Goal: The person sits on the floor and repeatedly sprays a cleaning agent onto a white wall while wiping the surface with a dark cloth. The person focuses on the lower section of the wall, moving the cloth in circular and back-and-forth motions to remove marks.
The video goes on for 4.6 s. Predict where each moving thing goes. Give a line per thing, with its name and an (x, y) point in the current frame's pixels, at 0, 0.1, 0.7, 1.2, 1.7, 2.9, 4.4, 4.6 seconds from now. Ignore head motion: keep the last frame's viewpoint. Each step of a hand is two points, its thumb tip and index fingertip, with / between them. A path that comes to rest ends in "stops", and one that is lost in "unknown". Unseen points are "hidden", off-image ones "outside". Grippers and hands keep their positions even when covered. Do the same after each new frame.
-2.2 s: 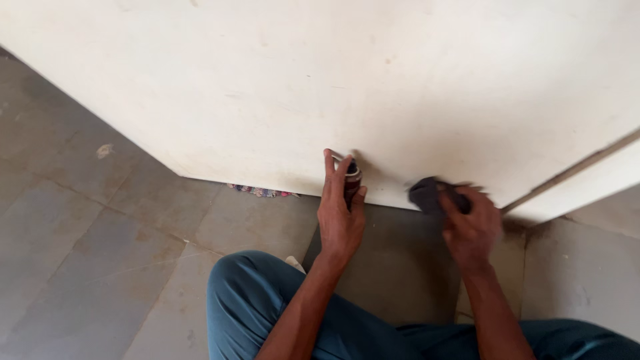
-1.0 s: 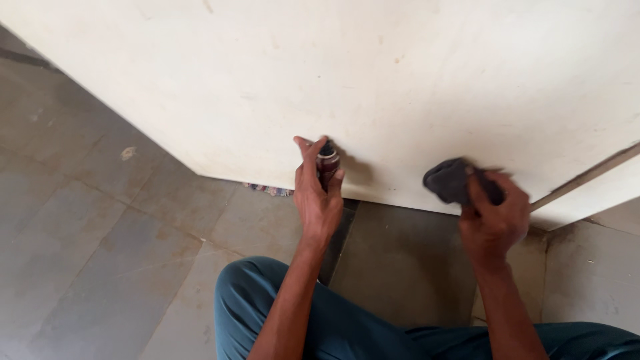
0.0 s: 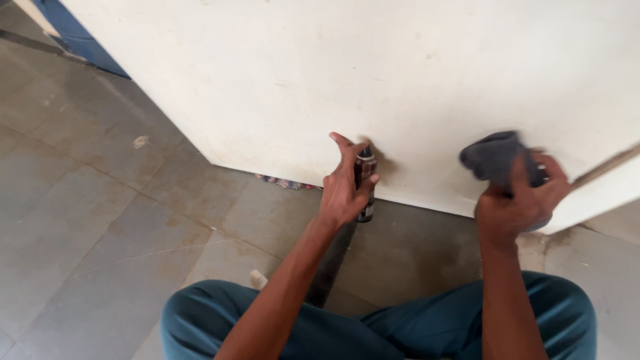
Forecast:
maroon and black spray can: (366, 184) (361, 184) (252, 142) (228, 143) (215, 137) (214, 138) (196, 151) (194, 144)
dark grey cloth: (500, 163) (466, 171) (455, 133) (377, 128) (341, 176) (344, 30) (274, 56) (279, 160)
left hand: (376, 175)/(358, 134) (368, 180)/(351, 135) (267, 143)/(248, 112) (235, 133)/(200, 107) (229, 126)/(195, 104) (228, 134)/(201, 107) (206, 141)/(180, 116) (205, 141)/(178, 118)
right hand: (508, 183)/(508, 158) (482, 187)/(470, 160) (453, 152)/(472, 130) (402, 138)/(384, 110) (342, 171)/(321, 157) (351, 62)/(364, 16) (277, 71)/(281, 40) (268, 159)/(244, 146)

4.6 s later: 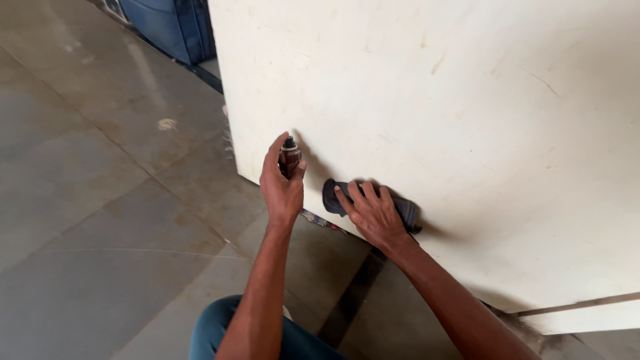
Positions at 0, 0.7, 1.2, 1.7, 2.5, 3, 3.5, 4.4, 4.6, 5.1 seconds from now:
maroon and black spray can: (290, 165) (278, 168) (274, 175) (274, 176) (260, 171) (251, 174) (244, 175) (221, 164) (220, 160) (205, 158)
dark grey cloth: (368, 203) (381, 215) (387, 103) (365, 119) (335, 122) (337, 209) (325, 46) (266, 65) (263, 143) (271, 163)
left hand: (302, 165)/(285, 136) (290, 164)/(269, 137) (273, 155)/(247, 136) (272, 157)/(246, 138) (252, 155)/(228, 133) (241, 155)/(218, 135) (234, 161)/(206, 146) (233, 160)/(201, 144) (230, 157)/(201, 137) (216, 154)/(183, 136)
right hand: (356, 199)/(336, 180) (351, 218)/(341, 196) (369, 95)/(347, 74) (349, 121)/(316, 94) (323, 118)/(300, 95) (313, 208)/(296, 195) (326, 45)/outside (256, 51)/(233, 24) (256, 137)/(236, 118) (251, 161)/(241, 142)

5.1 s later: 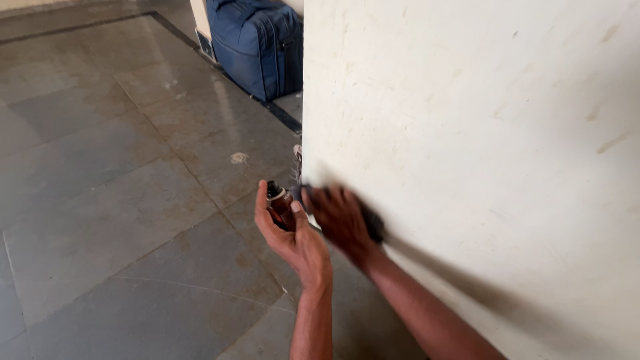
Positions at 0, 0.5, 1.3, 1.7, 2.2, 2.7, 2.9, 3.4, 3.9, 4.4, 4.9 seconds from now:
maroon and black spray can: (282, 208) (284, 210) (395, 265) (474, 310) (519, 328) (519, 333) (536, 342) (553, 355) (542, 344) (609, 326) outside
dark grey cloth: (340, 212) (346, 235) outside outside outside outside outside outside outside outside hidden
left hand: (294, 204)/(263, 184) (295, 205)/(268, 182) (397, 246)/(376, 216) (485, 299)/(469, 264) (531, 334)/(513, 292) (542, 329)/(501, 278) (558, 337)/(512, 283) (575, 352)/(532, 295) (568, 341)/(519, 284) outside/(592, 255) unknown
right hand: (319, 207)/(311, 187) (311, 234)/(308, 214) outside/(462, 328) outside outside outside outside outside outside outside unknown

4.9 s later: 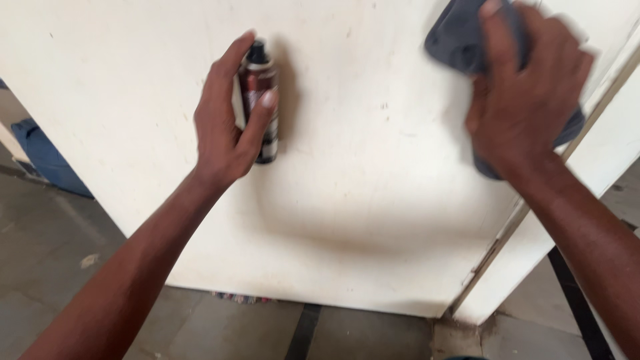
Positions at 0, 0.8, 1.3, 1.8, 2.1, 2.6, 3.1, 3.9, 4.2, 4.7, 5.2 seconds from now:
maroon and black spray can: (260, 103) (255, 78) (253, 78) outside (370, 25) (425, 43) (560, 35) (492, 56) (398, 61) (323, 89) (210, 64)
dark grey cloth: (495, 72) outside outside (493, 58) (639, 43) (537, 168) outside (626, 30) (507, 192) (558, 66) (506, 25)
left hand: (266, 95)/(247, 44) (270, 73)/(248, 23) (271, 79)/(247, 25) outside (386, 23)/outside (441, 47)/outside (600, 12)/outside (523, 37)/outside (424, 34)/outside (341, 62)/(311, 9) (223, 44)/outside
right hand: (487, 80)/(488, 28) outside outside (450, 94)/(415, 65) (620, 77)/(524, 50) (522, 186)/(466, 166) outside (595, 49)/outside (488, 208)/(438, 183) (525, 93)/(561, 18) (490, 44)/outside

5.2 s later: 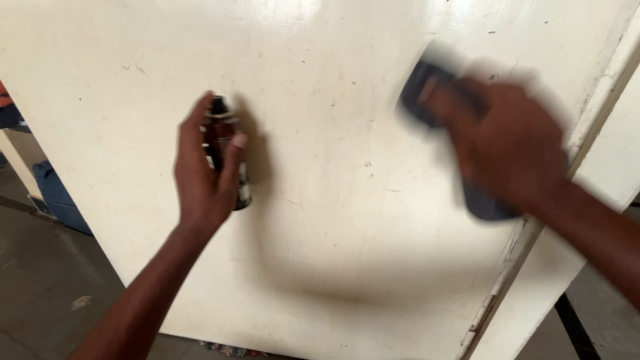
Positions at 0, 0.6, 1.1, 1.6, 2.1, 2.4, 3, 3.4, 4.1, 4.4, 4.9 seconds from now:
maroon and black spray can: (227, 152) (210, 152) (202, 183) (185, 197) (177, 179) (179, 183) (161, 194) (163, 201) (155, 199) (151, 200) (110, 202)
dark grey cloth: (472, 130) (416, 175) (395, 170) (401, 87) (383, 125) (370, 112) (356, 46) (313, 228) (295, 224) (292, 106) (286, 237)
left hand: (240, 137)/(206, 94) (216, 133)/(195, 96) (175, 150)/(187, 124) (170, 158)/(176, 127) (186, 154)/(174, 124) (192, 168)/(178, 139) (165, 166)/(153, 142) (162, 171)/(157, 147) (151, 168)/(141, 150) (152, 174)/(139, 156) (115, 172)/(92, 156)
right hand: (461, 141)/(436, 100) (408, 179)/(352, 158) (377, 176)/(328, 167) (377, 83)/(342, 40) (364, 124)/(312, 88) (340, 112)/(314, 77) (334, 48)/outside (286, 232)/(264, 222) (267, 223)/(252, 213) (281, 108)/(235, 63) (262, 243)/(236, 234)

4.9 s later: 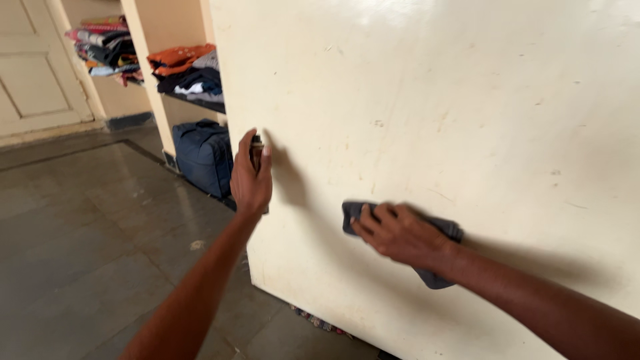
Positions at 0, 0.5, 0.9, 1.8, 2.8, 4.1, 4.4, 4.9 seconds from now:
maroon and black spray can: (258, 168) (259, 161) (261, 154) (249, 156) (251, 166) (244, 155) (243, 158) (246, 163)
dark grey cloth: (405, 232) (403, 142) (390, 158) (397, 74) (348, 154) (333, 136) (322, 179) (327, 198)
left hand: (269, 143)/(252, 127) (267, 138)/(255, 120) (268, 134)/(258, 118) (256, 125)/(246, 110) (253, 137)/(245, 123) (242, 123)/(236, 112) (241, 127)/(231, 114) (250, 134)/(247, 117)
right hand: (379, 232)/(357, 219) (381, 135)/(362, 103) (368, 159)/(338, 130) (380, 67)/(364, 26) (329, 155)/(300, 124) (320, 126)/(291, 97) (306, 178)/(284, 160) (307, 189)/(299, 177)

